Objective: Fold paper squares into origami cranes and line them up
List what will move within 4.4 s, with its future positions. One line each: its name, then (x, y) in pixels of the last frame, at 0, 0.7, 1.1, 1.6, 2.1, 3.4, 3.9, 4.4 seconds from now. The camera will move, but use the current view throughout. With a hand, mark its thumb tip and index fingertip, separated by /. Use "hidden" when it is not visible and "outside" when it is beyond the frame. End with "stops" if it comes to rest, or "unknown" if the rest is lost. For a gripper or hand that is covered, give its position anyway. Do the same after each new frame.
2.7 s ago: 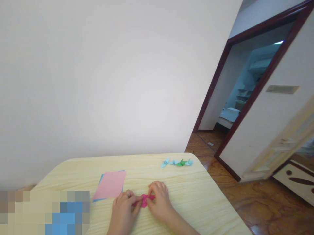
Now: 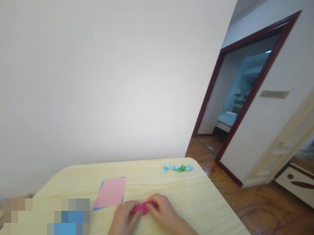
left hand: (142, 211)/(142, 209) (141, 211)/(142, 210) (144, 213)/(148, 211) (141, 211)/(145, 208) (139, 206)/(143, 205) (137, 204)/(137, 204) (140, 207)/(146, 205) (145, 215)/(148, 207)
right hand: (148, 206)/(145, 206) (147, 208)/(145, 201) (148, 207)/(145, 203) (149, 208)/(148, 207) (145, 205)/(146, 204) (148, 203)/(149, 197) (150, 204)/(146, 207) (153, 209)/(147, 210)

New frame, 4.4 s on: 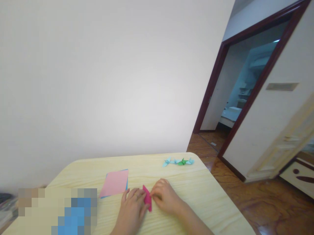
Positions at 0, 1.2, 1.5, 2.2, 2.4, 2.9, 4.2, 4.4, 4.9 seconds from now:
left hand: (147, 203)/(150, 196) (140, 200)/(147, 199) (141, 202)/(148, 199) (142, 201)/(146, 198) (142, 201)/(147, 198) (142, 200)/(146, 198) (140, 200)/(146, 198) (144, 199)/(148, 193) (141, 195)/(144, 195)
right hand: (155, 198)/(149, 199) (149, 199)/(148, 200) (150, 198)/(148, 198) (147, 200)/(146, 201) (148, 197)/(148, 199) (148, 198)/(150, 197) (147, 199)/(145, 198) (150, 195)/(147, 195) (148, 199)/(148, 195)

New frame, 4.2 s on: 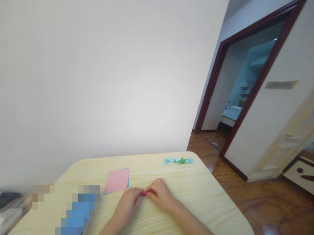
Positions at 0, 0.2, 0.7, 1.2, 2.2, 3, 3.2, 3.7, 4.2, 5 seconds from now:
magenta origami paper: (144, 193) (144, 194) (146, 194) (145, 194) (147, 196) (143, 195) (146, 196) (147, 187) (144, 178) (144, 179)
left hand: (140, 196)/(147, 194) (145, 195)/(148, 190) (141, 192)/(144, 192) (141, 206)/(146, 197) (140, 208)/(147, 197) (142, 217)/(147, 197) (140, 211)/(148, 196) (142, 188)/(144, 193) (144, 177)/(146, 178) (145, 181)/(146, 180)
right hand: (147, 195)/(145, 194) (150, 192)/(147, 191) (148, 195)/(148, 191) (147, 192)/(146, 191) (152, 198)/(145, 197) (145, 219)/(144, 194) (153, 220)/(151, 194) (159, 195)/(158, 196) (146, 179)/(145, 179) (147, 181)/(146, 182)

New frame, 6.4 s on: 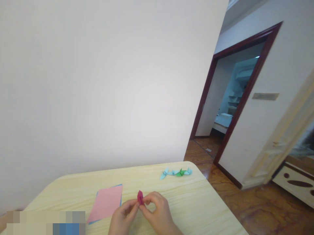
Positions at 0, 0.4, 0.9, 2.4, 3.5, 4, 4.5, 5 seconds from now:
magenta origami paper: (140, 198) (143, 199) (144, 201) (145, 205) (145, 206) (144, 202) (143, 206) (141, 206)
left hand: (142, 203)/(143, 202) (143, 205)/(144, 201) (143, 207)/(143, 207) (144, 207)/(143, 212) (145, 209)/(144, 215) (146, 210)/(147, 210) (144, 207)/(145, 208) (145, 208)/(143, 209)

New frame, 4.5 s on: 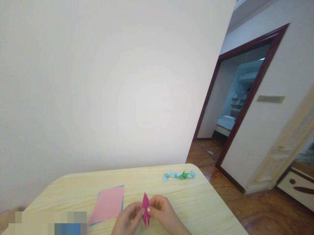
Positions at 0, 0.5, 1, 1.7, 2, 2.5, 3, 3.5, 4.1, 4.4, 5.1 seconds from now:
magenta origami paper: (146, 209) (144, 208) (140, 205) (142, 204) (140, 204) (144, 208) (146, 206) (146, 209) stops
left hand: (147, 210)/(148, 211) (148, 211)/(146, 212) (144, 205)/(142, 202) (146, 205)/(141, 200) (144, 205)/(140, 199) (146, 209)/(142, 206) (147, 210)/(144, 204) (148, 212)/(145, 212) (149, 213)/(148, 209) (148, 212)/(146, 207) (147, 210)/(143, 207)
right hand: (145, 210)/(148, 210) (143, 212)/(146, 204) (141, 212)/(141, 217) (139, 220)/(139, 224) (140, 220)/(138, 227) (146, 209)/(146, 207) (147, 207)/(149, 205) (145, 208)/(148, 207) (148, 209)/(149, 210) (145, 210)/(147, 207) (145, 209)/(144, 206)

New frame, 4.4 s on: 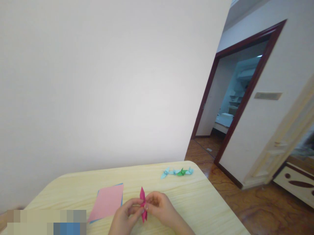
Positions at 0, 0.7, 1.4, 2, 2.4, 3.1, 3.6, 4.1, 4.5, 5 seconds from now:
left hand: (146, 209)/(144, 204) (145, 207)/(141, 204) (143, 207)/(142, 206) (141, 206)/(143, 202) (143, 209)/(145, 200) (142, 206)/(143, 202) (143, 207)/(144, 205) (143, 203)/(142, 207) (143, 204)/(142, 214) (143, 203)/(143, 204)
right hand: (143, 207)/(145, 203) (143, 206)/(143, 203) (146, 206)/(145, 201) (146, 206)/(144, 201) (147, 204)/(143, 200) (145, 207)/(143, 201) (145, 206)/(144, 204) (144, 206)/(143, 206) (144, 205)/(142, 209) (144, 207)/(143, 203)

